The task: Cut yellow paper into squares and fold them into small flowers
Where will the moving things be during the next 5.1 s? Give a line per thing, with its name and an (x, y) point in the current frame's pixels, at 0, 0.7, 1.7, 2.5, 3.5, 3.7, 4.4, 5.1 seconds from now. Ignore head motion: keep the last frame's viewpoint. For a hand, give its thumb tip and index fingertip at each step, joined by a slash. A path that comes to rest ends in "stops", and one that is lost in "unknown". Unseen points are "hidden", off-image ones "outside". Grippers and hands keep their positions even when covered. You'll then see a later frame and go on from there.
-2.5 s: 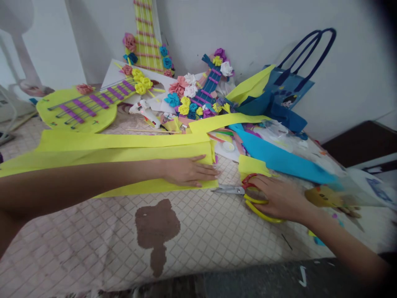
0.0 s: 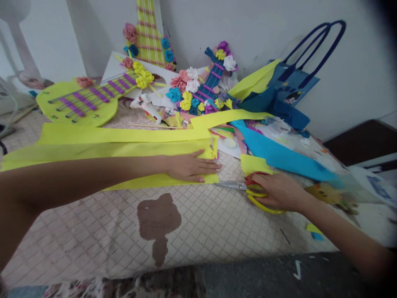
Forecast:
scissors with red and yellow handles: (246, 188) (243, 186) (241, 187) (242, 188) (236, 190) (236, 188) (229, 191) (228, 195)
left hand: (204, 182)/(222, 173) (205, 182)/(222, 173) (205, 181)/(223, 175) (204, 181)/(223, 175) (204, 181)/(223, 175) (204, 181)/(223, 175) (204, 181)/(223, 175) (247, 165)/(246, 161)
right hand: (254, 196)/(252, 186) (250, 195)/(248, 184) (248, 197)/(247, 185) (248, 196)/(247, 185) (241, 197)/(244, 189) (240, 196)/(244, 187) (234, 198)/(239, 188) (235, 204)/(237, 194)

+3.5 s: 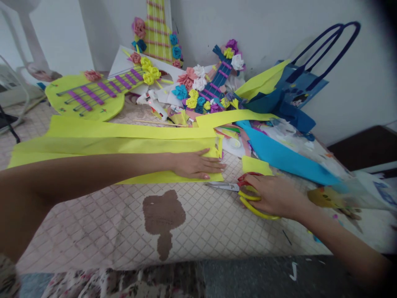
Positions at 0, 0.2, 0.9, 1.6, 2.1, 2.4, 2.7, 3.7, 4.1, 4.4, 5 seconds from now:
scissors with red and yellow handles: (239, 190) (240, 188) (233, 190) (232, 194) (231, 194) (231, 194) (232, 194) (231, 192) (229, 191) (228, 189) (226, 188)
small folded yellow paper piece: (256, 166) (256, 166) (256, 166) (261, 171) (258, 170) (213, 116) (187, 115) stops
left hand: (209, 180)/(228, 174) (209, 179)/(228, 174) (208, 179)/(228, 174) (251, 165)/(251, 161) (247, 158)/(248, 157) (199, 116)/(197, 117) (177, 113)/(173, 117) (186, 182)/(206, 178) (182, 178)/(202, 174) (182, 179)/(202, 177) (183, 183)/(204, 179)
right hand: (245, 197)/(247, 189) (244, 196)/(248, 187) (238, 197)/(242, 188) (239, 203)/(241, 194) (239, 203)/(238, 192) (239, 202)/(238, 193) (239, 202)/(238, 192) (236, 199)/(237, 189) (234, 198)/(235, 187) (232, 197)/(233, 186) (231, 196)/(232, 184)

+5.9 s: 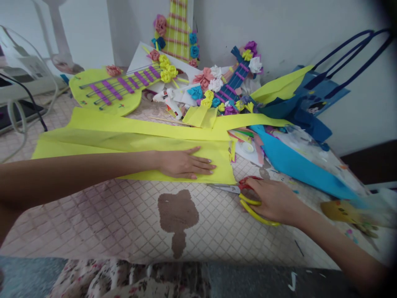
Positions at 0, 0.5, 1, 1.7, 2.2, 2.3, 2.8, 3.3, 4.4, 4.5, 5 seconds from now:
scissors with red and yellow handles: (240, 192) (233, 192) (233, 191) (228, 192) (221, 190) (220, 190) (221, 190) (214, 190) (209, 190) (210, 190) (203, 189)
right hand: (244, 200)/(247, 190) (238, 199)/(240, 189) (236, 200)/(241, 189) (232, 200)/(236, 189) (224, 198)/(227, 186) (224, 197)/(228, 186) (224, 199)/(228, 187) (218, 196)/(221, 186) (217, 197)/(218, 187) (215, 197)/(218, 187) (206, 197)/(212, 186)

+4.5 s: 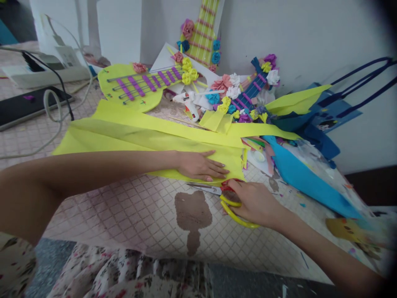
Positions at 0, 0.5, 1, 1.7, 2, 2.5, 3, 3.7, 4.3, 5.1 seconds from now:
scissors with red and yellow handles: (222, 194) (216, 192) (216, 193) (213, 192) (209, 191) (208, 191) (209, 192) (201, 190) (206, 192) (230, 138)
large yellow paper sheet: (154, 147) (154, 147) (154, 147) (154, 147) (154, 147) (154, 147) (154, 147) (154, 147) (154, 147) (162, 150)
left hand: (213, 182)/(230, 183) (213, 182)/(229, 182) (213, 182)/(229, 184) (210, 180)/(230, 181) (208, 179)/(230, 179) (208, 178)/(230, 179) (184, 167)/(205, 166) (159, 173)/(180, 171) (158, 172)/(179, 166) (145, 173)/(151, 179)
right hand: (228, 201)/(231, 192) (219, 200)/(225, 190) (222, 200)/(225, 191) (217, 200)/(222, 190) (210, 202)/(217, 188) (211, 200)/(216, 188) (207, 204)/(215, 188) (200, 201)/(207, 185) (208, 203)/(212, 190) (232, 143)/(233, 135)

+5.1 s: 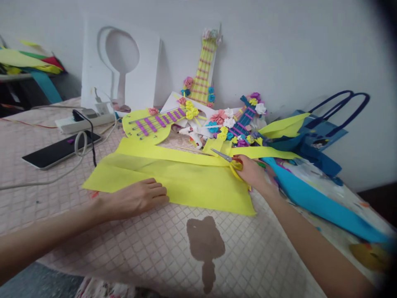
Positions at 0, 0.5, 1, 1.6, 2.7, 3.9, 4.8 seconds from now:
scissors with red and yellow handles: (233, 162) (244, 163) (268, 170) (240, 185) (259, 221) (256, 225) (240, 220)
large yellow paper sheet: (174, 177) (187, 181) (209, 184) (203, 185) (202, 176) (210, 178) (215, 185)
left hand: (162, 200)/(166, 205) (177, 205)/(181, 208) (199, 210)/(202, 208) (186, 185)/(189, 187) (210, 197)/(214, 194) (213, 191)/(211, 191) (212, 190)/(215, 186)
right hand: (235, 167)/(235, 159) (248, 167)/(246, 160) (269, 176)/(271, 172) (242, 191)/(242, 183) (259, 229)/(260, 215) (260, 234)/(260, 222) (243, 228)/(245, 216)

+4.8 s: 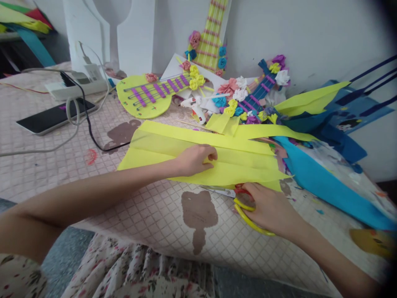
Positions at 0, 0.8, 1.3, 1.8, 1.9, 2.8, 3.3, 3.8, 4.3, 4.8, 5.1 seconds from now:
scissors with red and yellow handles: (237, 197) (235, 198) (235, 198) (237, 199) (237, 199) (230, 197) (231, 197) (225, 195) (226, 195) (219, 194) (221, 194)
left hand: (210, 166)/(214, 162) (198, 185)/(217, 185) (197, 185)/(217, 182) (198, 185)/(218, 182) (198, 185)/(217, 182) (190, 182)/(209, 178) (189, 180)/(209, 177) (186, 178)/(204, 175) stops
right hand: (238, 204)/(242, 193) (239, 204)/(242, 194) (239, 206)/(242, 194) (240, 206)/(244, 196) (240, 206)/(244, 196) (233, 204)/(236, 193) (234, 204)/(237, 194) (230, 203)/(232, 192) (230, 203)/(232, 193) (223, 201)/(227, 191) (224, 201)/(228, 191)

